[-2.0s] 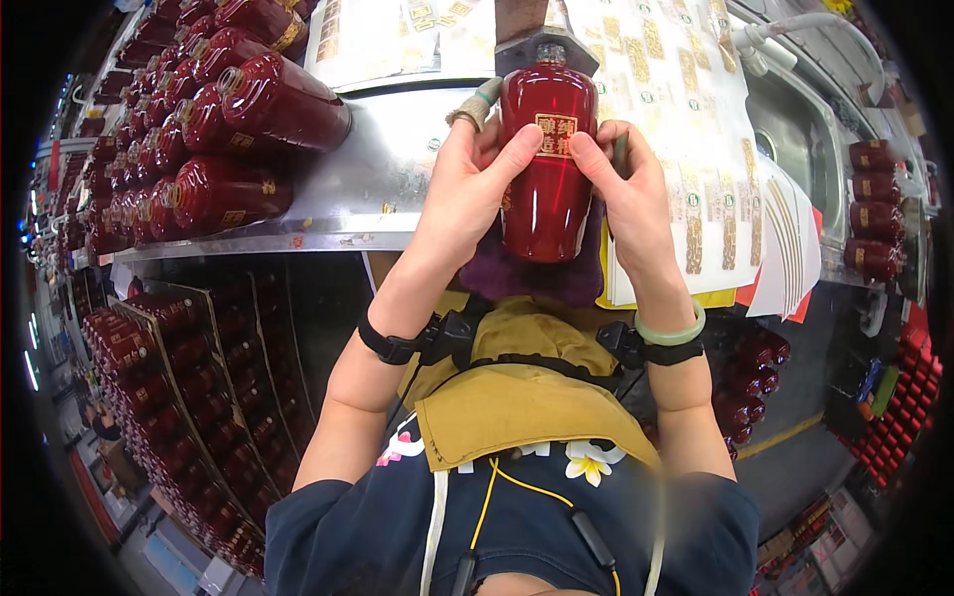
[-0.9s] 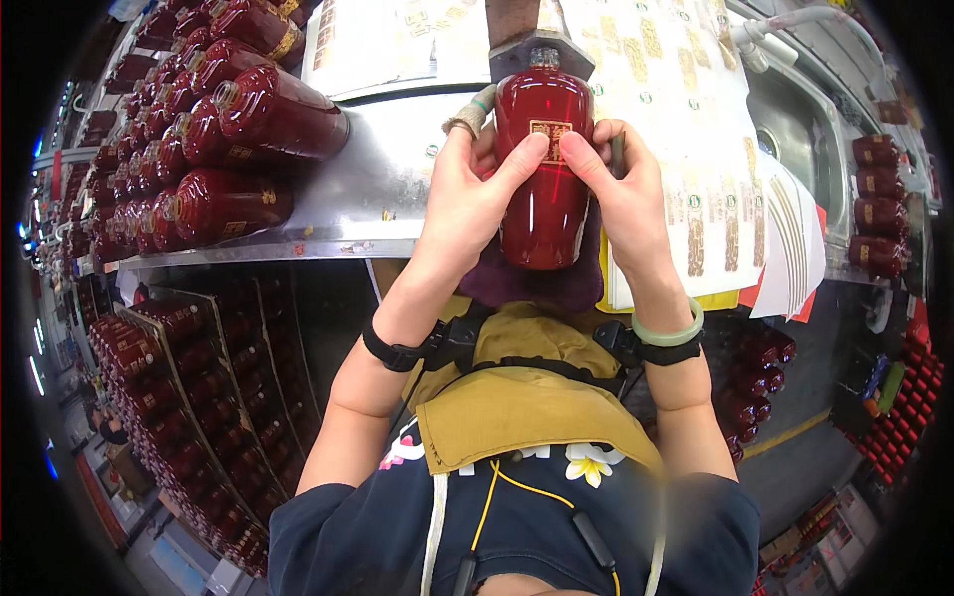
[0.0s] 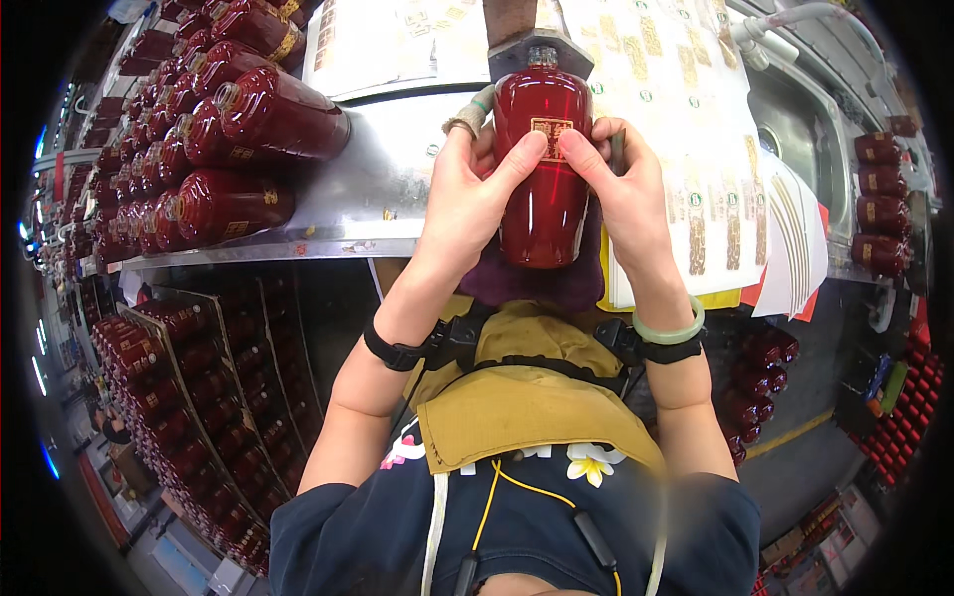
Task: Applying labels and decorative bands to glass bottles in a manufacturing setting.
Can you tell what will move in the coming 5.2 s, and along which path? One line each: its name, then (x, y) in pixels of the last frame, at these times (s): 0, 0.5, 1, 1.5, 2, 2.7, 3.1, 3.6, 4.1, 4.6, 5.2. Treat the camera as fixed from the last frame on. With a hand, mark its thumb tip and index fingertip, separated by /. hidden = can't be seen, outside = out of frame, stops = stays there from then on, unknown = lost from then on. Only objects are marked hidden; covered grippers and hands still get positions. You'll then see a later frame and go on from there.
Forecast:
red glass bottle: (541, 165) (543, 165) (543, 166) (544, 163) (542, 164) (541, 167) (538, 164) (539, 179) (757, 247) (872, 141) (849, 118)
dark flat squeegee: (617, 150) (619, 149) (620, 151) (629, 127) (559, 56) (532, 72) (558, 58) (542, 19) (820, 269) hidden hidden
left hand: (542, 137)/(506, 94) (531, 130)/(505, 91) (533, 132)/(503, 91) (569, 157)/(501, 89) (561, 148)/(509, 92) (384, 146)/(441, 113) (401, 144)/(468, 115) (525, 134)/(522, 124) (727, 312)/(762, 168) (390, 115)/(368, 61) (306, 153)/(250, 128)
right hand: (561, 134)/(584, 146) (563, 135)/(584, 145) (566, 137)/(584, 145) (633, 123)/(631, 100) (592, 72)/(566, 43) (565, 101)/(545, 85) (593, 101)/(572, 81) (566, 27)/(562, 5) (804, 247)/(812, 241) (889, 140)/(889, 140) (886, 129)/(894, 132)

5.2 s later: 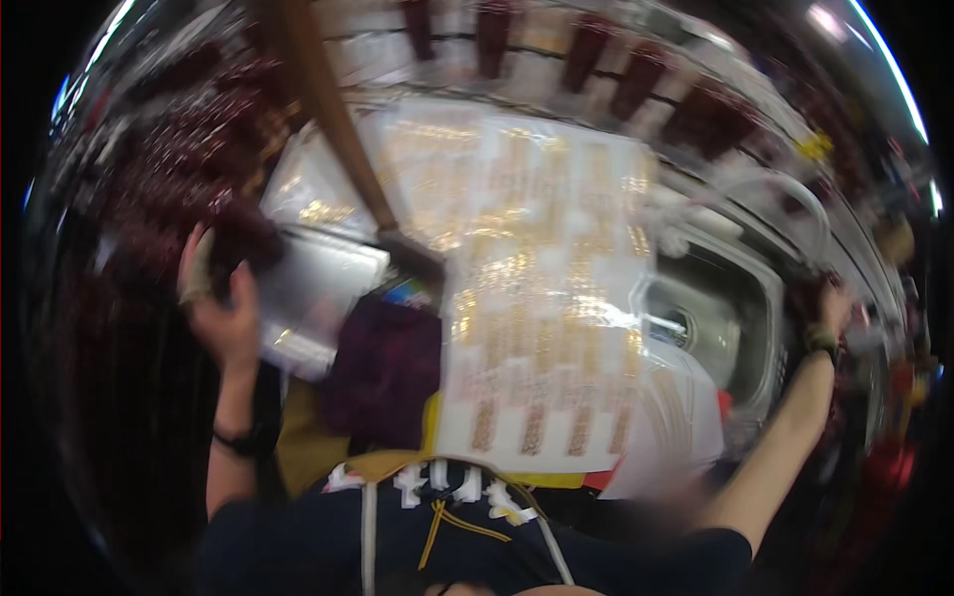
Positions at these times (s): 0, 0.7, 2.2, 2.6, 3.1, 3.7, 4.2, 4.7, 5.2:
red glass bottle: (238, 238) (258, 221) (405, 315) (404, 323) (402, 318) (410, 321) (401, 322) stops
dark flat squeegee: hidden hidden (425, 387) (476, 372) (471, 284) (473, 288) (472, 289) (476, 295) (463, 335)
gold character decal: hidden hidden hidden (321, 267) (365, 306) (388, 301) (377, 300) (379, 300) (384, 302)
left hand: (254, 244)/(224, 210) (303, 221)/(245, 184) (397, 231)/(400, 221) (369, 265)/(370, 246) (353, 346)/(377, 324) unknown
right hand: (848, 302)/(858, 302) (703, 423)/(732, 389) (390, 381)/(448, 315) (416, 380)/(459, 310) (416, 270)/(451, 255) (417, 266)/(452, 259) (414, 267)/(451, 259) (424, 271)/(457, 259) (413, 309)/(461, 278)

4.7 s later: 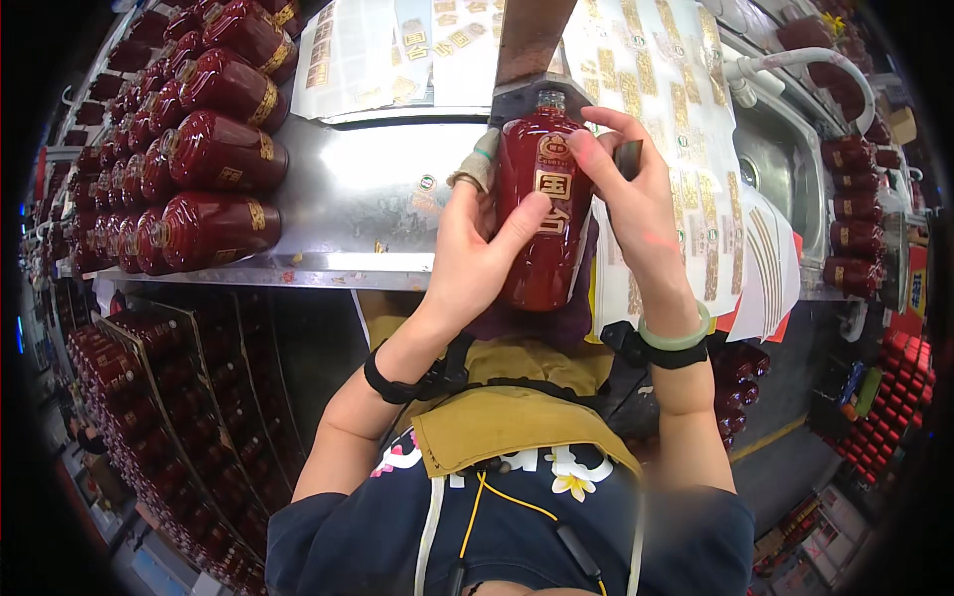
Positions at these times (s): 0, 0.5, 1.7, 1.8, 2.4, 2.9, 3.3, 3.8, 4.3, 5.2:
dark flat squeegee: (626, 158) (620, 204) (621, 178) (621, 178) (632, 127) (584, 86) (616, 206) (619, 198) (642, 196) (684, 193)
left hand: (545, 198)/(508, 137) (540, 175)/(508, 128) (542, 178)/(507, 131) (543, 177)/(507, 130) (533, 142)/(514, 119) (505, 136)/(512, 123) (530, 196)/(503, 139) (539, 208)/(509, 140) (413, 173)/(463, 139) (541, 265)/(569, 174)
right hand: (567, 141)/(579, 123) (563, 187)/(586, 143) (565, 153)/(582, 136) (565, 153)/(582, 135) (636, 124)/(647, 83) (601, 85)/(586, 63) (561, 210)/(588, 146) (598, 184)/(612, 123) (548, 209)/(530, 197) (690, 195)/(707, 169)

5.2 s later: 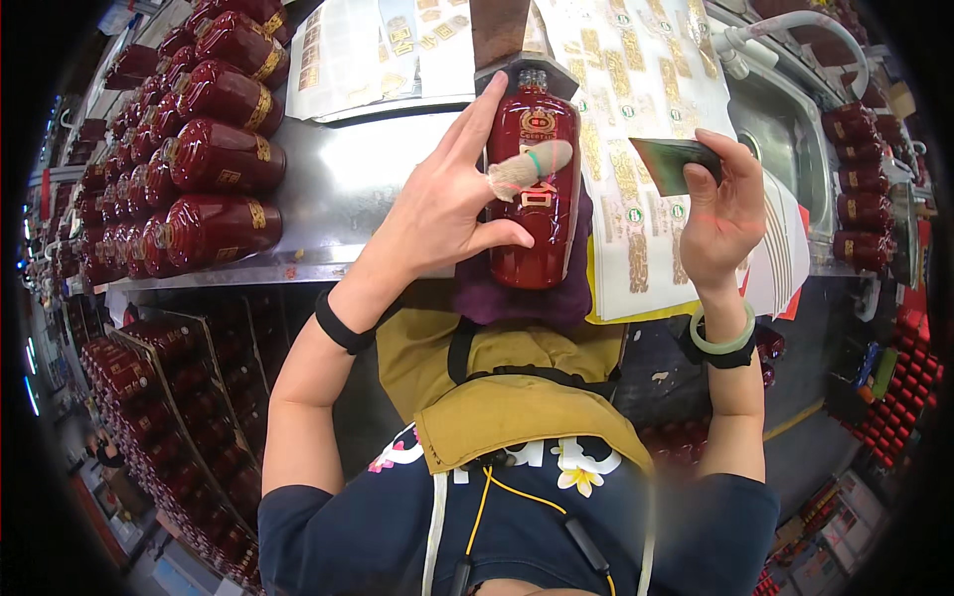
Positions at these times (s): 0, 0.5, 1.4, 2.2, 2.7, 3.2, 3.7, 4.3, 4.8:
dark flat squeegee: (675, 161) (572, 149) (491, 201) (782, 150) (775, 135) (768, 120) (761, 106) (654, 179) (671, 222)
gold band decal with green emblem: hidden hidden hidden hidden (709, 172) (717, 180) (746, 85) (567, 163) (544, 194)
left hand: (535, 244)/(556, 150) (521, 183)/(536, 111) (353, 126)/(445, 90) (543, 316)/(550, 203) (447, 264)/(441, 139) (436, 231)/(447, 120) (449, 178)/(465, 105) (558, 185)/(554, 132) (454, 230)/(466, 205)
right hand: (682, 162)/(697, 135) (611, 176)/(598, 159) (532, 231)/(511, 221) (740, 139)/(758, 142) (745, 94)/(740, 95) (722, 137)/(724, 126) (741, 114)/(738, 102) (597, 220)/(592, 178) (612, 233)/(619, 232)

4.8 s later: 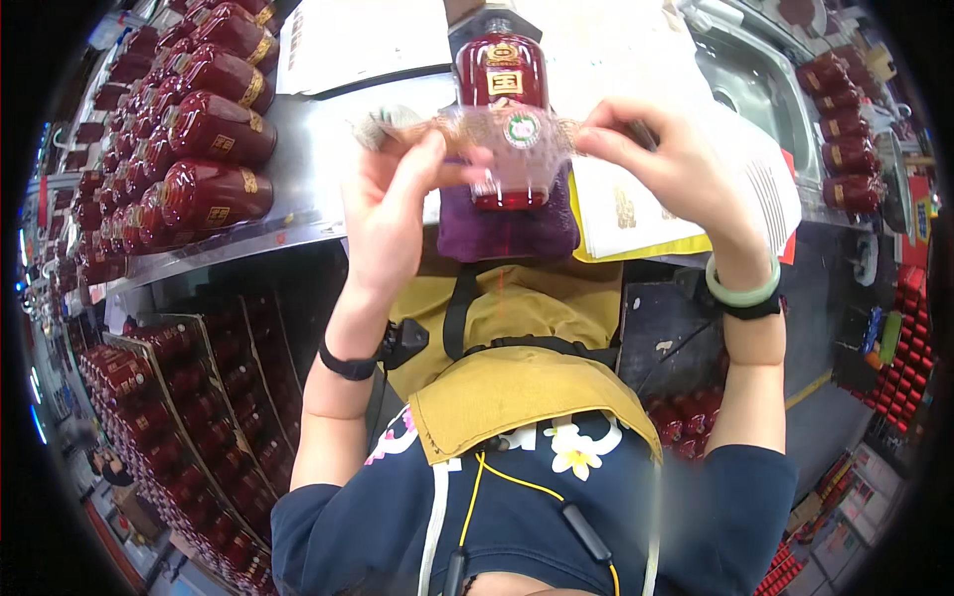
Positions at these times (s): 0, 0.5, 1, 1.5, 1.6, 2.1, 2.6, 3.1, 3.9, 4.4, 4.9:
dark flat squeegee: (641, 134) (611, 156) (605, 156) (604, 155) (605, 156) (604, 156) (605, 156) (604, 155) (610, 150) (505, 144) (591, 156)
gold band decal with green emblem: (519, 134) (519, 157) (524, 160) (528, 161) (525, 161) (527, 161) (527, 163) (527, 161) (530, 162) (512, 158) (524, 151)
left hand: (429, 144)/(439, 124) (449, 157)/(444, 143) (465, 154)/(453, 136) (466, 152)/(457, 135) (465, 151)/(457, 134) (467, 152)/(457, 133) (466, 149)/(454, 130) (466, 151)/(458, 132) (467, 147)/(447, 118) (519, 169)/(459, 98) (496, 167)/(460, 95)
right hand: (584, 149)/(593, 152) (559, 153)/(568, 155) (556, 148)/(558, 154) (557, 146)/(557, 153) (557, 148)/(557, 153) (557, 148)/(557, 153) (555, 150)/(558, 155) (557, 146)/(555, 155) (568, 140)/(579, 130) (547, 133)/(506, 111) (536, 173)/(553, 122)

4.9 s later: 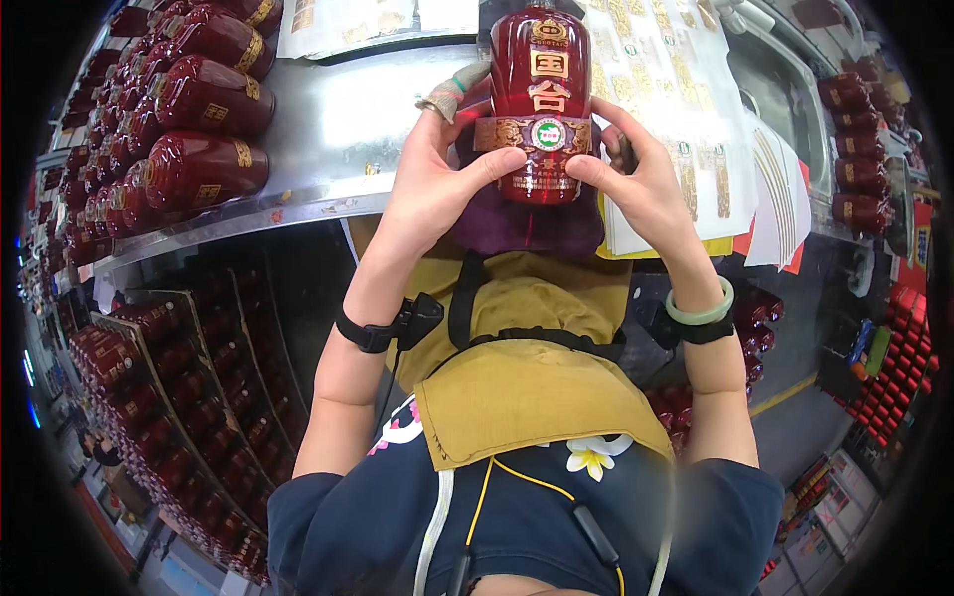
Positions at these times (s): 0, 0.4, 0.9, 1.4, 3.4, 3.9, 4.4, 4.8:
dark flat squeegee: (623, 152) (624, 154) (541, 230) (599, 182) (635, 154) (617, 178) (630, 174) (641, 180)
gold character decal: (549, 64) (548, 65) (549, 68) (555, 68) (501, 63) stops
gold band decal with green emblem: (547, 136) (547, 137) (549, 139) (559, 140) (525, 138) (536, 139) (543, 142) (545, 145)
left hand: (526, 155)/(488, 71) (531, 169)/(488, 78) (496, 141)/(479, 88) (482, 135)/(475, 129) (501, 185)/(494, 95) (495, 116)/(495, 77) (493, 122)/(508, 113) (523, 122)/(509, 88)
right hand: (566, 165)/(583, 110) (564, 171)/(581, 108) (597, 224)/(570, 212) (543, 204)/(599, 94) (572, 148)/(595, 100) (620, 154)/(627, 134) (600, 144)/(606, 146) (607, 148)/(631, 156)

